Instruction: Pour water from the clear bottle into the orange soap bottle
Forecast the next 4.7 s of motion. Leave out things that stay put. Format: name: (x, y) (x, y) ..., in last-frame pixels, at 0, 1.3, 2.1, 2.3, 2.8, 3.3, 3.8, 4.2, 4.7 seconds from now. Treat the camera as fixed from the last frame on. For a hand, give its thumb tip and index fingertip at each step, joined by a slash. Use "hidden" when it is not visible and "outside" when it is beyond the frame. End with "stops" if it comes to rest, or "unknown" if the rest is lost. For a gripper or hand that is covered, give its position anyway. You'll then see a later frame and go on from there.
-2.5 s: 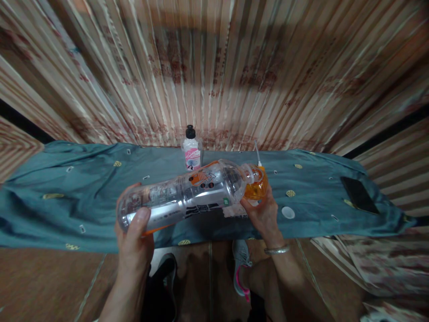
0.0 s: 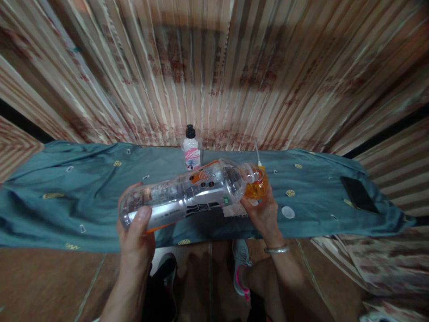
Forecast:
left hand: (150, 203)/(145, 204) (152, 203)/(147, 204) (153, 203)/(142, 188) (151, 204)/(144, 194) stops

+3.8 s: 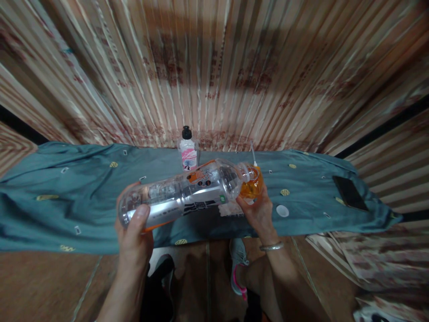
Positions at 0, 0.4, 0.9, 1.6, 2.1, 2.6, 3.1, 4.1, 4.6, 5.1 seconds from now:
left hand: (149, 202)/(142, 194) (148, 202)/(141, 196) (148, 202)/(141, 193) (148, 204)/(134, 188) (146, 204)/(134, 189) (144, 204)/(138, 195) (148, 202)/(141, 201) (146, 204)/(133, 187) (145, 203)/(137, 192) (147, 204)/(141, 199)

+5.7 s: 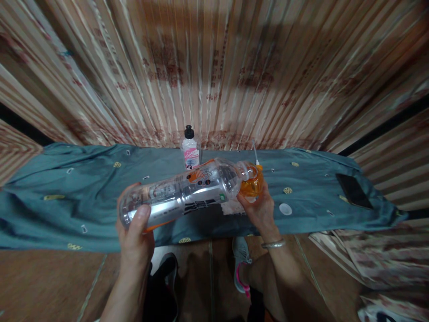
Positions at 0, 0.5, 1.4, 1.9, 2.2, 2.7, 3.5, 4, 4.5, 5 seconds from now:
left hand: (149, 204)/(135, 187) (150, 203)/(136, 187) (149, 203)/(141, 194) (150, 203)/(140, 193) (148, 203)/(139, 191) (149, 203)/(138, 189) (149, 202)/(143, 196) (148, 202)/(139, 189) stops

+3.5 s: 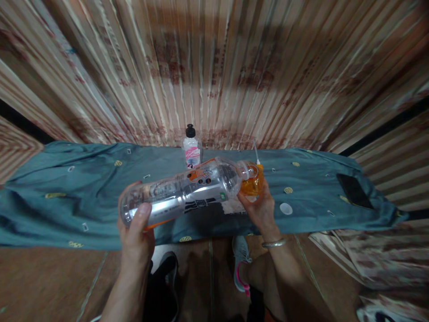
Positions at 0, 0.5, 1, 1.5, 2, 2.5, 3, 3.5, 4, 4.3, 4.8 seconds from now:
left hand: (150, 200)/(144, 194) (149, 200)/(140, 188) stops

